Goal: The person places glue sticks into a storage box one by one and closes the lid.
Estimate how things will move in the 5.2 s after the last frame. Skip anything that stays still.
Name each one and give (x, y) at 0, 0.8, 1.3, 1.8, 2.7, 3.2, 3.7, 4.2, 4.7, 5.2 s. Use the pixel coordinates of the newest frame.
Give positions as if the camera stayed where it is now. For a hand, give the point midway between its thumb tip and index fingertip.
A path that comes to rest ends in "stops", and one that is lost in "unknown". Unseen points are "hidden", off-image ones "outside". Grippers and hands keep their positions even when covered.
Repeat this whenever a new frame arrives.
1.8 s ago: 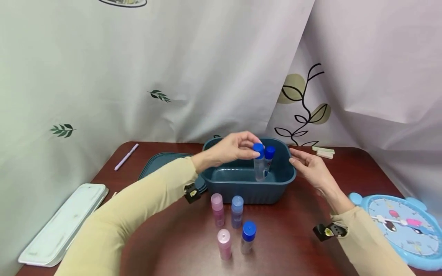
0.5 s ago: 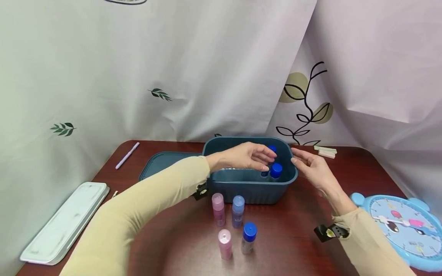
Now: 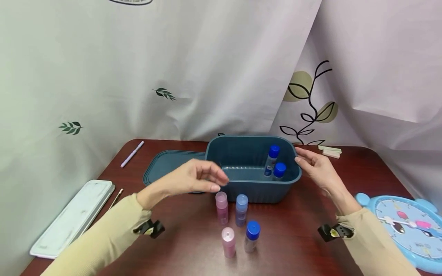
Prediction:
pink glue stick: (222, 208) (221, 209) (224, 147) (253, 157) stops
pink glue stick: (229, 242) (229, 242) (229, 242) (229, 242) (229, 242) (229, 242) (228, 242) (215, 209) (244, 150) (259, 170)
left hand: (220, 185) (219, 203) (218, 129) (254, 146) (256, 148) (235, 180) (226, 241) (213, 194) (242, 134) (261, 167)

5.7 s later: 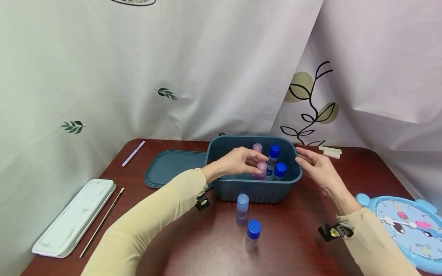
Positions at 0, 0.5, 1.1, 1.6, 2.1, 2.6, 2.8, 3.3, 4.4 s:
light blue glue stick: (242, 209) (242, 209) (242, 212) (228, 160) (236, 157) (236, 162) (236, 163) (234, 157) (234, 157)
left hand: (262, 168) (237, 191) (244, 207) (227, 142) (237, 146) (239, 155) (239, 156) (233, 145) (255, 225)

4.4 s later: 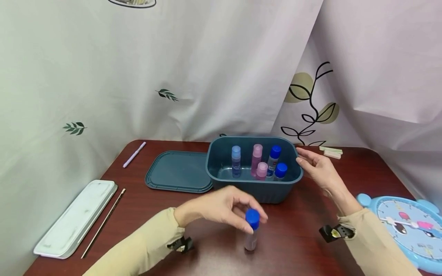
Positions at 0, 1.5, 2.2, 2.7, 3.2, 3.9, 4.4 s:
clear glue stick with blue cap: (251, 229) (239, 169) stops
left hand: (255, 226) (240, 168) (241, 163) (196, 138) (152, 155) (146, 162) (141, 154)

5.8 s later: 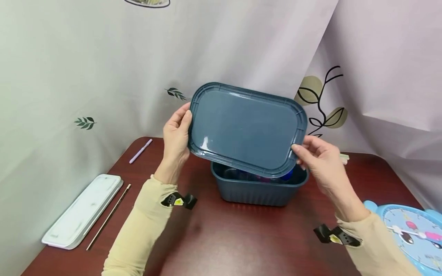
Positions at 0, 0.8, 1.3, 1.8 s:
dark teal storage box lid: (247, 130) (261, 146) (260, 156) (259, 160)
left hand: (186, 105) (207, 138) (212, 151) (212, 155)
right hand: (292, 145) (312, 146) (305, 155) (303, 159)

